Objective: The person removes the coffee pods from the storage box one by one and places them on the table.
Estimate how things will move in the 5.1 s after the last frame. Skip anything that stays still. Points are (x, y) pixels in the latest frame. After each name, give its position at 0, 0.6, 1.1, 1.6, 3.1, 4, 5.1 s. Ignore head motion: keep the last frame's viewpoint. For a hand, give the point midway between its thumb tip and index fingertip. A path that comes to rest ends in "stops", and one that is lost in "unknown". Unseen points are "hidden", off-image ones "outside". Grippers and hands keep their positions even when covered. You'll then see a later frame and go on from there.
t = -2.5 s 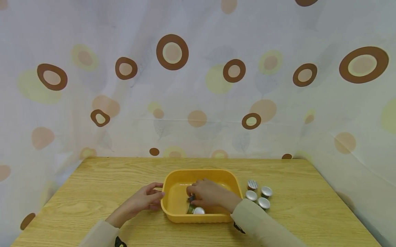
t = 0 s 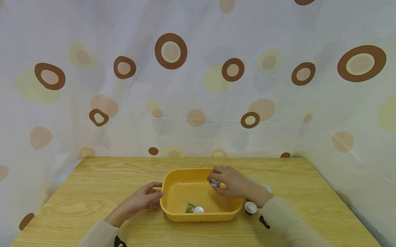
black coffee pod: (215, 183) (234, 176) (251, 176) (266, 182) (278, 199) stops
right hand: (215, 182) (233, 175) (249, 175) (263, 182) (276, 197) (277, 196) (253, 185)

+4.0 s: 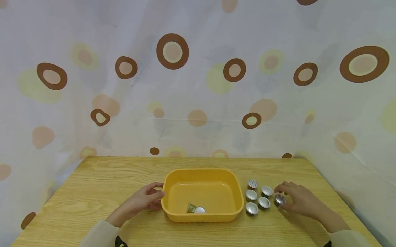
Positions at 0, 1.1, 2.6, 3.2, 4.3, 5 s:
right hand: (278, 197) (254, 185) (213, 198) (206, 205) stops

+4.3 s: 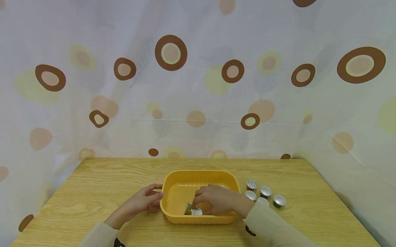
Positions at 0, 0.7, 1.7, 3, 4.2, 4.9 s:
dark blue coffee pod: (197, 212) (197, 212) (197, 210) (199, 209) (211, 196) (222, 188)
right hand: (202, 209) (203, 208) (200, 209) (202, 209) (211, 195) (222, 188)

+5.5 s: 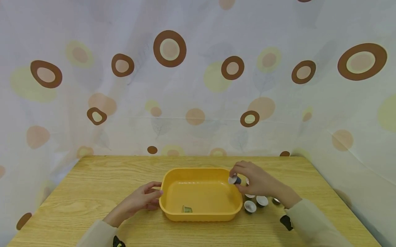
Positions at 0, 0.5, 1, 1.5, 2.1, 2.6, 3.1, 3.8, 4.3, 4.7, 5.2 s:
dark blue coffee pod: (235, 180) (245, 180) (251, 181) (260, 188) (266, 198) (268, 206) (266, 212) stops
right hand: (236, 179) (248, 180) (250, 179) (259, 187) (264, 196) (268, 204) (265, 209) (264, 213) stops

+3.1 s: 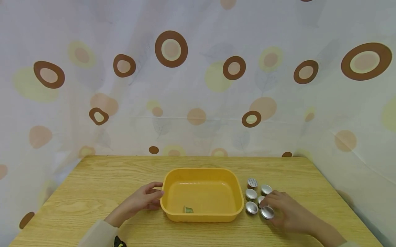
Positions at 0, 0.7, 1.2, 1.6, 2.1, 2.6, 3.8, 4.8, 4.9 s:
right hand: (267, 210) (265, 214) (265, 215) (266, 215) (266, 215) (265, 211) (237, 190) (204, 195) (201, 196)

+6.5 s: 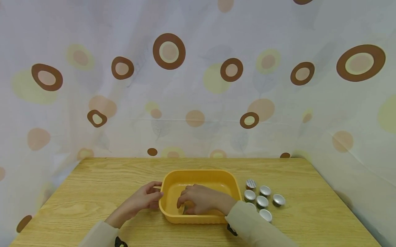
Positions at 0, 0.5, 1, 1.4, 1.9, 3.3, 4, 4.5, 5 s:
olive green coffee pod: (185, 210) (185, 209) (187, 205) (189, 201) (193, 197) (229, 183) (257, 188) (271, 197) (278, 205)
right hand: (187, 209) (187, 209) (186, 206) (189, 200) (195, 196) (228, 184) (255, 186) (268, 196) (275, 204)

